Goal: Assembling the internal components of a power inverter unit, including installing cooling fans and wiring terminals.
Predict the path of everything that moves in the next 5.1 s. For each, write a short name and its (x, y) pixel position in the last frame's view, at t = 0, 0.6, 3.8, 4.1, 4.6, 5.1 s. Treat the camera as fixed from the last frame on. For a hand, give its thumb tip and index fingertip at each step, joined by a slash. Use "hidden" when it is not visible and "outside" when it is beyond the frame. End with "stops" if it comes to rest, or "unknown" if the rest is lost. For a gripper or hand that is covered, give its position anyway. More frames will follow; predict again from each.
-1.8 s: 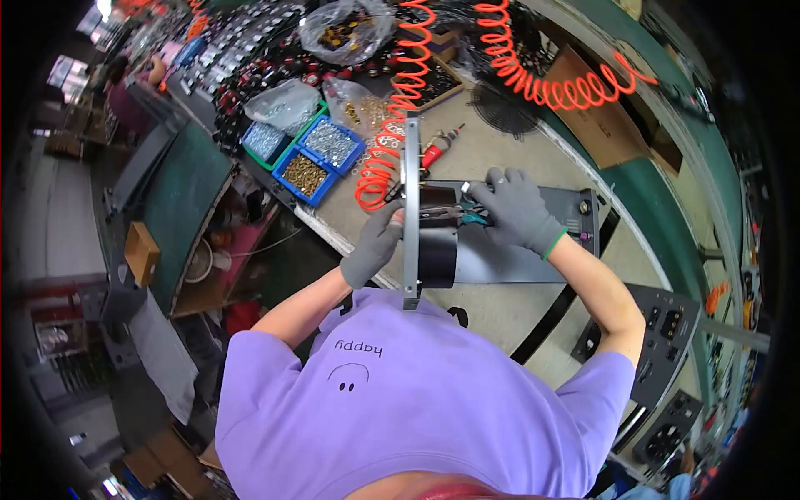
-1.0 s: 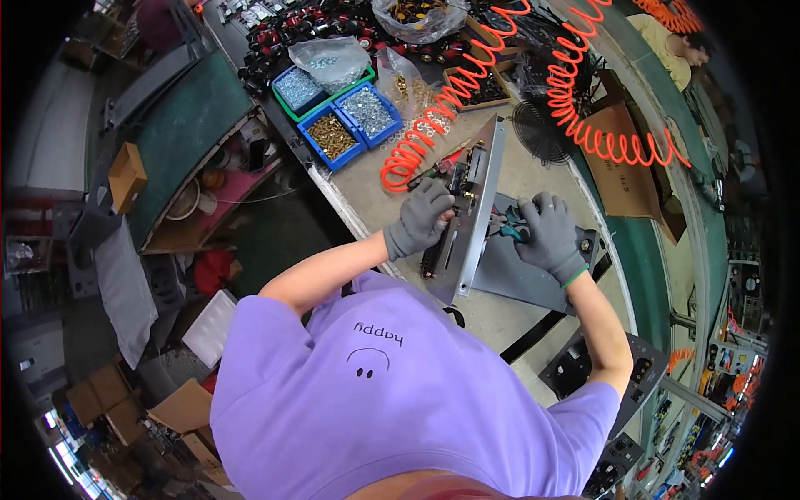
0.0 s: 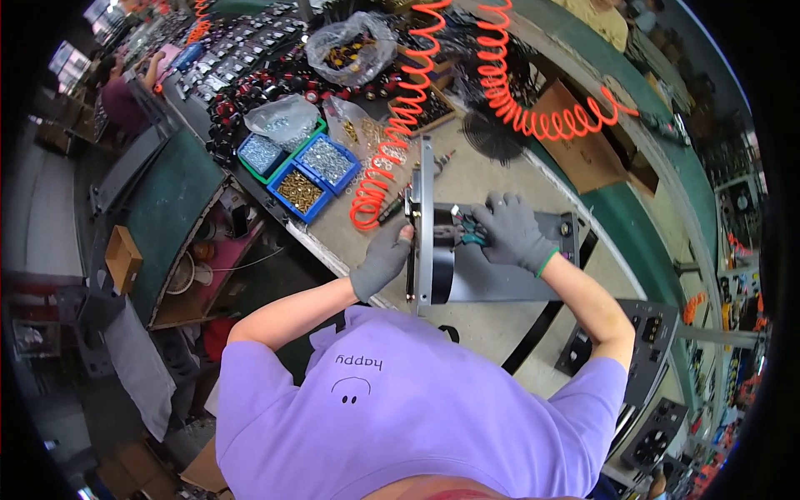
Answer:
gray metal chassis with fan and wiring: (472, 252) (452, 256) (479, 252) (480, 256) (469, 253) (500, 259)
teal-handled pliers: (462, 231) (530, 251) hidden hidden (476, 461) (476, 461)
left hand: (406, 235)/(412, 222) (394, 239)/(396, 229) unknown
right hand: (487, 237)/(478, 211) (482, 240)/(472, 213) (415, 238)/(413, 223) (419, 308)/(428, 272) (417, 296)/(436, 285) (463, 311)/(480, 313)

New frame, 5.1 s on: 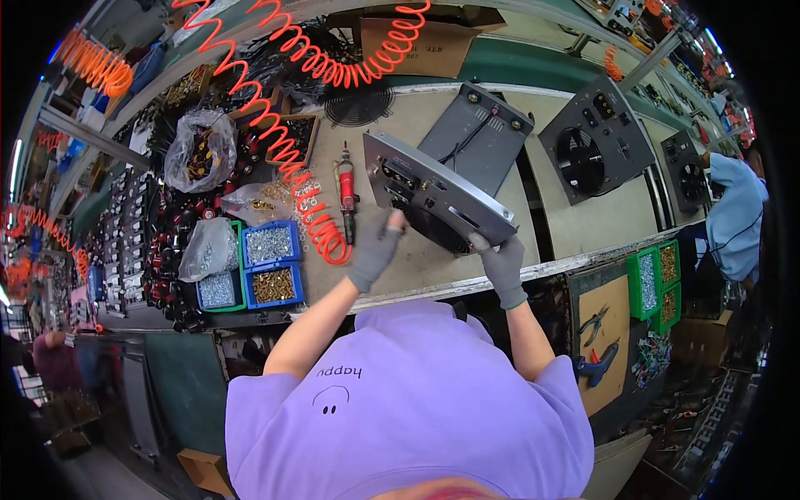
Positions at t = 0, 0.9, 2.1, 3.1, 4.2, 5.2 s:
gray metal chassis with fan and wiring: (456, 175) (415, 158) (403, 152) (409, 134) (455, 172) (457, 168)
left hand: (400, 216)/(401, 223) (229, 147)/(228, 143) (234, 132)/(236, 129) (177, 139)/(188, 138) (407, 221)/(406, 219) (422, 203)/(413, 199)
right hand: (473, 236)/(484, 225) (488, 193)/(490, 158) (483, 170)/(496, 164) (471, 173)/(471, 167) (446, 184)/(432, 181) (442, 181)/(423, 186)

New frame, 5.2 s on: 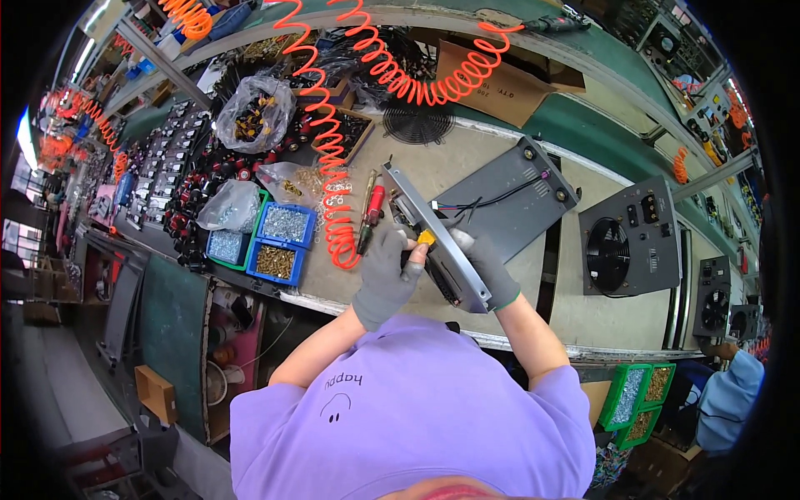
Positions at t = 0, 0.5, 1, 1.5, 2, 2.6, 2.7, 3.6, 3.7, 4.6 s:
gray metal chassis with fan and wiring: (469, 225) (467, 227) (464, 227) (466, 222) (469, 216) (482, 222) (478, 222) (467, 210) (469, 209) (493, 194)
small yellow component with wires: (426, 237) (445, 223) (444, 223) (452, 221) (460, 219) (459, 225) (459, 225) (377, 204) (362, 211) hidden
left hand: (421, 247)/(414, 240) (404, 246)/(400, 235) (418, 249)/(410, 236) (423, 236)/(419, 234) (429, 249)/(421, 245) (465, 269)/(426, 254) (464, 266)/(426, 250) (354, 220)/(347, 215) (345, 222)/(343, 221) (369, 253)/(378, 259)
right hand: (449, 233)/(433, 229) (451, 217)/(441, 219) (451, 218)/(439, 224) (451, 221)/(439, 224) (463, 230)/(454, 211) (558, 197)/(576, 189) (556, 199)/(572, 190) (598, 184)/(604, 172) (613, 174)/(619, 160) (519, 389)/(534, 389)

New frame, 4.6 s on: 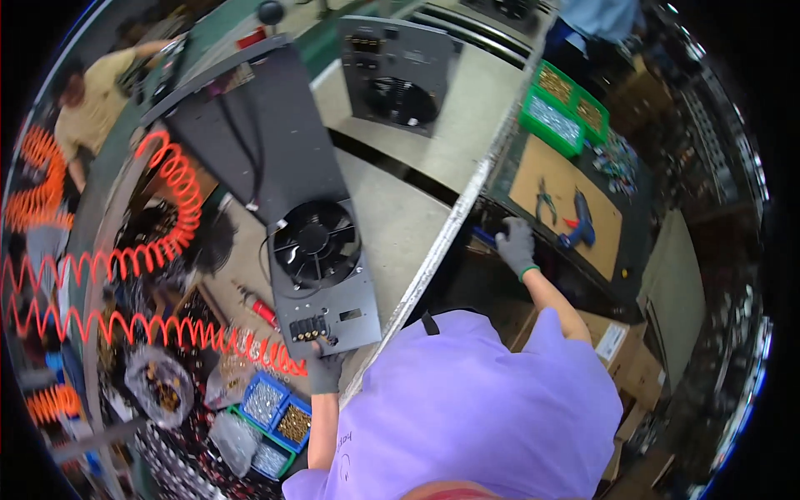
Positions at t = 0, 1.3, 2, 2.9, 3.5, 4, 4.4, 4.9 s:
gray metal chassis with fan and wiring: (298, 200) (300, 182) (302, 201) stops
blue glue gun with red trigger: (580, 222) (539, 236) (428, 312) (422, 310) (428, 302) (429, 287) (388, 264) (364, 264)
left hand: (312, 341)/(323, 332) (353, 304)/(367, 292) (355, 306)/(365, 295) (355, 305)/(366, 295) (355, 306)/(367, 295) (352, 312)/(363, 300) (351, 321)/(361, 309) (354, 321)/(361, 307)
right hand: (499, 236)/(505, 220) (534, 258)/(516, 238) (453, 336)/(446, 329) (448, 334)/(449, 327) (451, 328)/(451, 322) (448, 302)/(429, 302) (407, 259)/(402, 273) (381, 255)/(384, 268)

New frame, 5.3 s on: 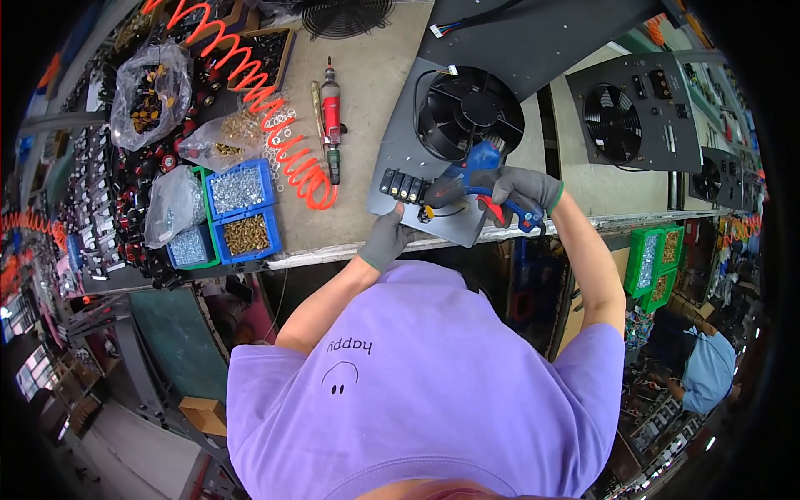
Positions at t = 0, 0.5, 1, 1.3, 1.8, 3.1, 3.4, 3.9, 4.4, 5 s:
gray metal chassis with fan and wiring: (478, 77) (477, 77) (482, 80) (479, 79) (482, 81) (482, 80) (487, 78) (449, 72) (468, 95) (510, 91)
small yellow component with wires: (429, 212) (429, 212) (429, 212) (429, 212) (429, 212) (429, 212) (429, 212) hidden hidden (465, 143)
blue glue gun with red trigger: (475, 181) (496, 210) (493, 254) (488, 267) (482, 273) (478, 275) (498, 284) (582, 331) (589, 344) hidden
left hand: (399, 202)/(415, 199) (398, 200)/(412, 198) (397, 197)/(411, 197) (396, 196)/(409, 195) (397, 193)/(410, 193) (397, 193)/(410, 193) (399, 196)/(411, 195) (313, 174)/(319, 165) (288, 171)/(283, 151) (317, 119)/(319, 106)
right hand: (502, 199)/(479, 200) (509, 230)/(491, 230) (484, 277)/(476, 259) (474, 289)/(468, 274) (467, 294)/(463, 280) (462, 294)/(459, 282) (479, 299)/(470, 273) (571, 323)/(567, 319) (610, 273)/(623, 281) (680, 152)/(692, 143)

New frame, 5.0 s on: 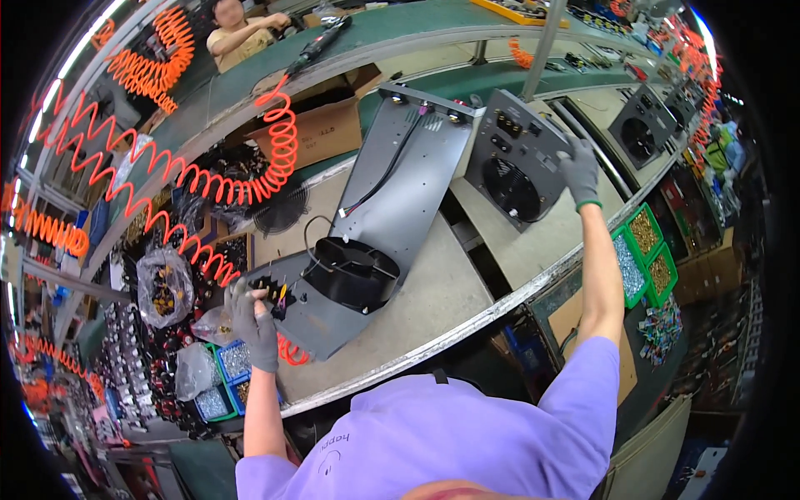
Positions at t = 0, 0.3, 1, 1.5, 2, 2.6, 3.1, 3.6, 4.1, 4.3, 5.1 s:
gray metal chassis with fan and wiring: (372, 231) (377, 211) (387, 166) (393, 183) (376, 171) stops
small yellow component with wires: (282, 294) (317, 218) (361, 140) hidden hidden hidden hidden hidden hidden hidden hidden
gray metal chassis with fan and terminals: (520, 160) (532, 165) stops
bare L-shaped metal chassis: hidden hidden hidden (171, 493) (171, 493) (171, 493) (171, 493) (173, 481) (174, 487) outside (223, 497)
left hand: (254, 300)/(254, 292) (318, 261)/(293, 228) (354, 166)/(343, 142) (375, 154)/(358, 128) (282, 415)/(279, 413) outside outside outside outside outside outside
right hand: (564, 154)/(568, 135) (573, 171)/(579, 148) (420, 222)/(426, 205) (432, 201)/(437, 185) (342, 306)/(336, 292) (218, 469)/(220, 469) outside (149, 451)/(147, 439) (144, 441)/(146, 437) (144, 449)/(144, 447) (279, 487)/(275, 478)

